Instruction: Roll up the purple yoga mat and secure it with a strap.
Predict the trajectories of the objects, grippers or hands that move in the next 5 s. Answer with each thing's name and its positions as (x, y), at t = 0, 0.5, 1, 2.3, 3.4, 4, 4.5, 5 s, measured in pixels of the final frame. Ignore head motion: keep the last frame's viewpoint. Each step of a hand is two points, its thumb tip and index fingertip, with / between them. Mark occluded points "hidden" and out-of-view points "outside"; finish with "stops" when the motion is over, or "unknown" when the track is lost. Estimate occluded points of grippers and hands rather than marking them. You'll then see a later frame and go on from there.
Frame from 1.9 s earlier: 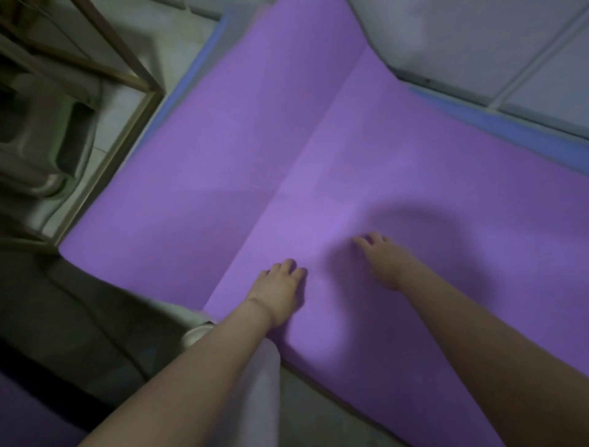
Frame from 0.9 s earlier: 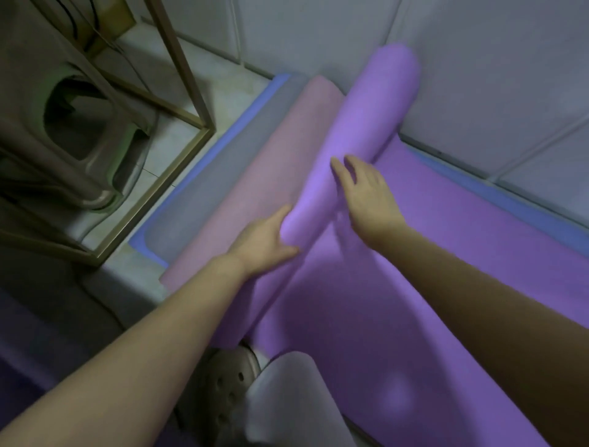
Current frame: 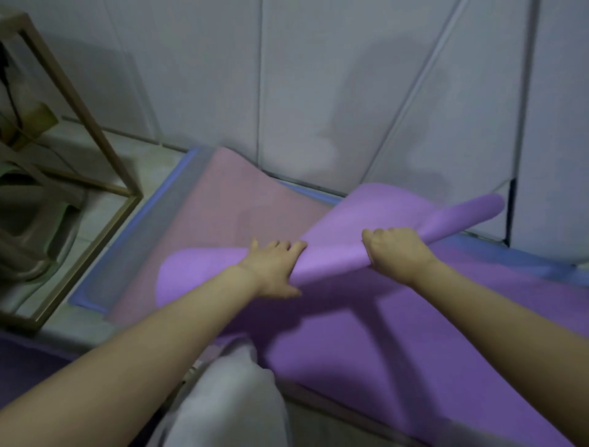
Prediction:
purple yoga mat: (345, 263) (370, 285) (366, 300) (386, 341) (385, 314) (372, 326) (377, 342) (375, 341)
left hand: (298, 290)/(304, 240) (306, 290)/(320, 291) (292, 318)/(312, 279) (330, 395)/(340, 374) (329, 331)/(340, 326) (325, 357)/(346, 333) (331, 402)/(339, 383) (331, 374)/(349, 345)
right hand: (386, 281)/(383, 255) (413, 312)/(410, 285) (409, 324)/(416, 294) (382, 415)/(389, 385) (424, 334)/(417, 326) (377, 370)/(384, 348) (395, 421)/(404, 377) (384, 394)/(391, 371)

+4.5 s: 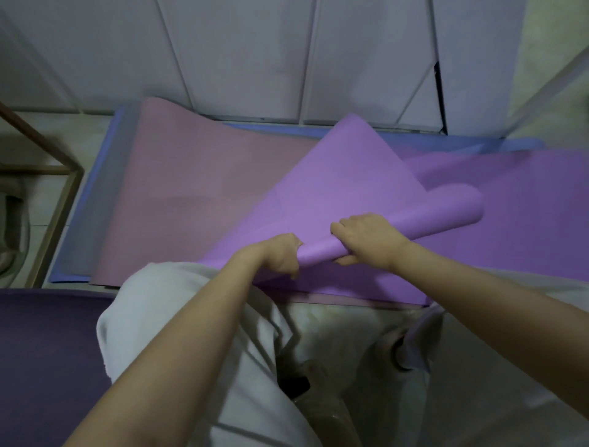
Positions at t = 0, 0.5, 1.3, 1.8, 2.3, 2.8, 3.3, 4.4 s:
purple yoga mat: (327, 226) (325, 227) (323, 221) (327, 225) (322, 228) (328, 235) (312, 226) (329, 228)
left hand: (294, 274)/(299, 262) (291, 256)/(301, 231) (284, 258)/(299, 225) (305, 262)/(309, 236) (298, 264)/(303, 231) (309, 274)/(315, 243) (292, 253)/(293, 220) (307, 282)/(309, 233)
right hand: (345, 272)/(346, 240) (332, 256)/(337, 240) (335, 238)/(333, 218) (360, 268)/(346, 232) (335, 250)/(331, 222) (348, 276)/(339, 237) (323, 250)/(321, 216) (343, 262)/(338, 235)

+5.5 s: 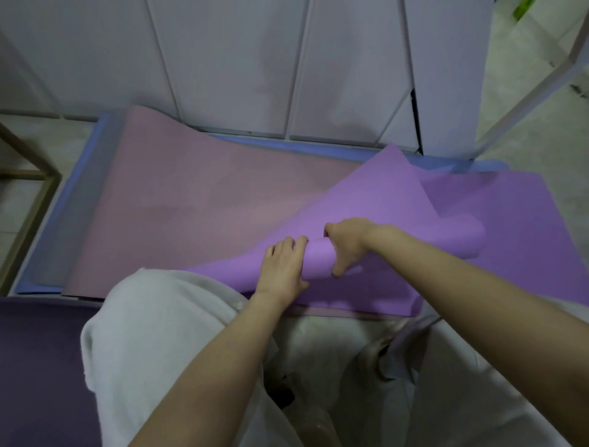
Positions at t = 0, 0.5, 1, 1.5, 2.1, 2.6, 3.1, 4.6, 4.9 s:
purple yoga mat: (320, 249) (326, 254) (327, 257) (329, 251) (342, 257) (342, 251) (357, 267) (357, 212) (359, 244)
left hand: (304, 283)/(303, 244) (312, 284)/(315, 247) (312, 285)/(315, 247) (313, 276)/(312, 239) (325, 286)/(325, 240) (319, 275)/(321, 242) (333, 294)/(336, 254) (315, 207)/(328, 203) (300, 285)/(324, 253)
right hand: (333, 273)/(328, 237) (362, 283)/(344, 248) (352, 274)/(341, 240) (350, 272)/(345, 234) (367, 277)/(358, 235) (385, 282)/(370, 246) (382, 286)/(377, 249) (350, 275)/(365, 224) (369, 306)/(362, 262)

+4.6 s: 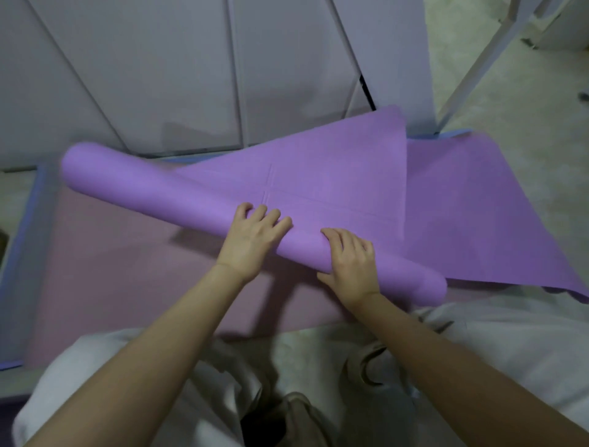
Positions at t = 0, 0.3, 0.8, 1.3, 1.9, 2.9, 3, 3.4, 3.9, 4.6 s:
purple yoga mat: (313, 226) (325, 255) (346, 267) (344, 259) (338, 242) (389, 178) (394, 170) (416, 138) (417, 225) (386, 224)
left hand: (266, 231)/(279, 223) (272, 310)/(290, 272) (328, 296)/(322, 275) (293, 238)/(276, 226) (303, 235)/(302, 228) (320, 172)/(319, 162) (321, 158)/(320, 149) (332, 128)/(330, 121) (332, 236)/(328, 216) (321, 289)/(340, 238)
right hand: (318, 292)/(324, 237) (345, 320)/(331, 274) (362, 301)/(352, 264) (372, 285)/(354, 252) (363, 263)/(347, 243) (381, 230)/(371, 201) (390, 243)/(377, 198) (408, 213)/(406, 164) (417, 273)/(408, 265) (382, 271)/(380, 238)

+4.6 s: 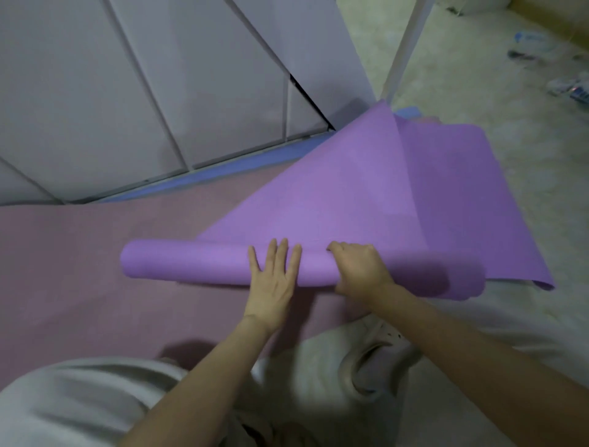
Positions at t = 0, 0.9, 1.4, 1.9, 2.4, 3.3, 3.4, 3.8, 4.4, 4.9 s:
purple yoga mat: (331, 230) (308, 261) (307, 276) (325, 276) (334, 283) (352, 282) (354, 285) (362, 284) (356, 274) (366, 275)
left hand: (279, 314)/(288, 255) (282, 306)/(280, 255) (296, 349)/(290, 278) (311, 309)/(317, 258) (311, 362)/(303, 287) (333, 322)/(339, 267) (333, 324)/(340, 267) (345, 342)/(332, 281) (342, 308)/(344, 259) (348, 322)/(331, 261)
right hand: (336, 280)/(328, 246) (335, 286)/(315, 241) (324, 306)/(313, 254) (369, 282)/(348, 254) (355, 310)/(352, 261) (406, 324)/(380, 277) (407, 343)/(385, 288) (382, 307)/(376, 263) (414, 315)/(385, 266) (391, 295)/(389, 252)

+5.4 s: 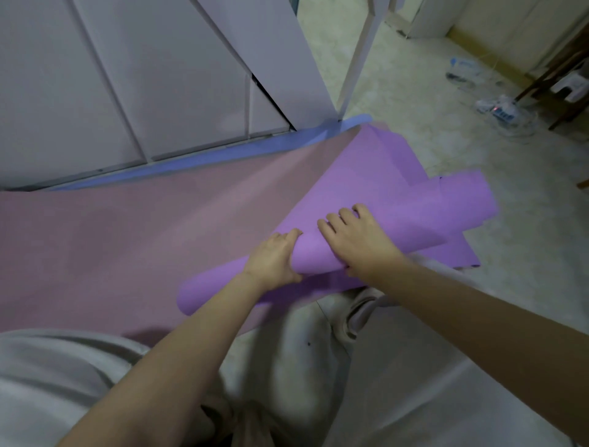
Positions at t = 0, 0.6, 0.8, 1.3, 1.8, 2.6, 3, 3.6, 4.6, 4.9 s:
purple yoga mat: (318, 244) (335, 257) (338, 255) (327, 242) (280, 227) (256, 256) (252, 258) (261, 254) (217, 206) (198, 194)
left hand: (302, 271)/(300, 231) (306, 291)/(301, 240) (307, 293)/(294, 239) (279, 275)/(287, 234) (214, 255)/(235, 225) (223, 289)/(231, 258) (224, 266)/(225, 260) (200, 245)/(183, 231) (145, 203)/(124, 199) (117, 204)/(101, 191)
right hand: (350, 256)/(332, 224) (357, 270)/(353, 234) (359, 267)/(357, 231) (346, 260)/(343, 217) (297, 283)/(302, 237) (272, 298)/(261, 262) (278, 288)/(265, 258) (288, 292)/(273, 268) (263, 252)/(251, 235) (257, 234)/(239, 213)

